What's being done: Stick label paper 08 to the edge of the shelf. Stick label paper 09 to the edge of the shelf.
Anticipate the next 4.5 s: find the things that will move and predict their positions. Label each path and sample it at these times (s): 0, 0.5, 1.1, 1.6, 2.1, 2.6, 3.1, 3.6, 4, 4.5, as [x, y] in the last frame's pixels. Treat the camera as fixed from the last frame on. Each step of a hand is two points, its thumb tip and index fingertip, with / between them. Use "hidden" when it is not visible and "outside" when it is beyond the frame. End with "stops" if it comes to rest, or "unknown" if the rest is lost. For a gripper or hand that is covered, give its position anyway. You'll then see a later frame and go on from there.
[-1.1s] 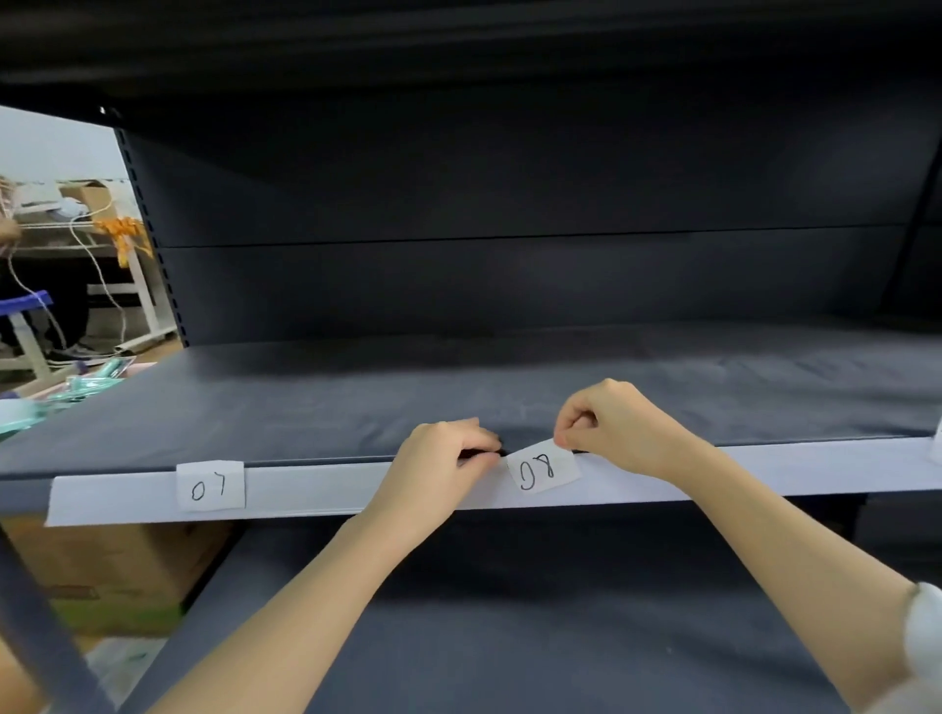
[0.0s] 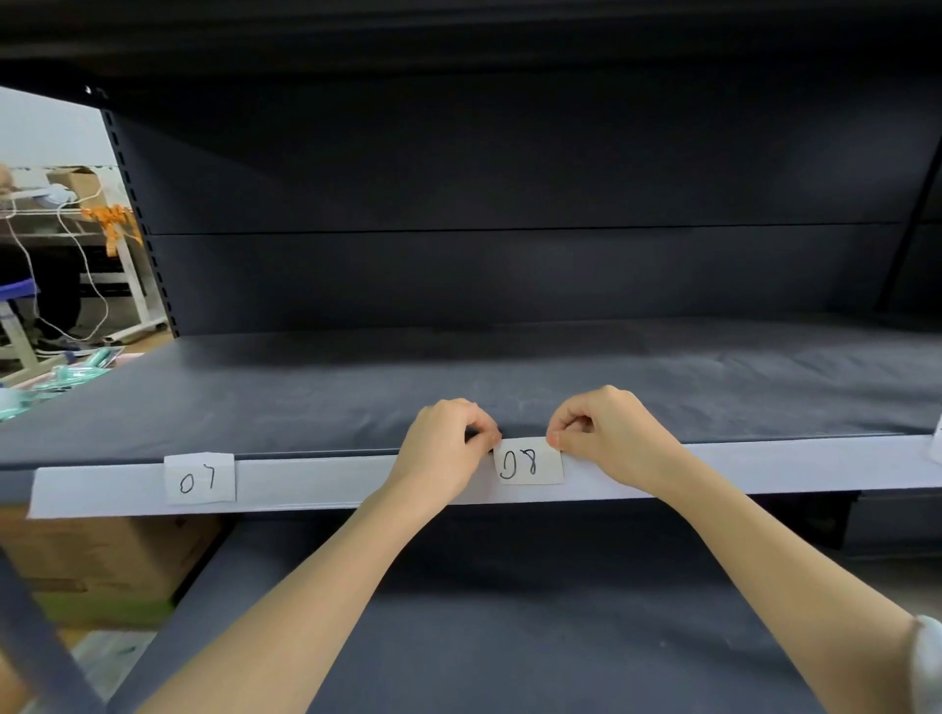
white paper label 09: [938, 442] [938, 442] [938, 442] [938, 442] [938, 442] [938, 442] [938, 438] [939, 411] outside outside
left hand: [486, 422]/[498, 432] [484, 434]/[498, 444] [458, 411]/[455, 377] [556, 388]/[551, 349] [782, 370]/[742, 350] outside outside [925, 367]/outside outside [934, 408]/outside
right hand: [555, 433]/[550, 447] [552, 442]/[546, 456] [564, 424]/[561, 400] [613, 401]/[617, 368] [804, 380]/[772, 375] outside/[914, 363] outside [939, 403]/[940, 409] outside outside

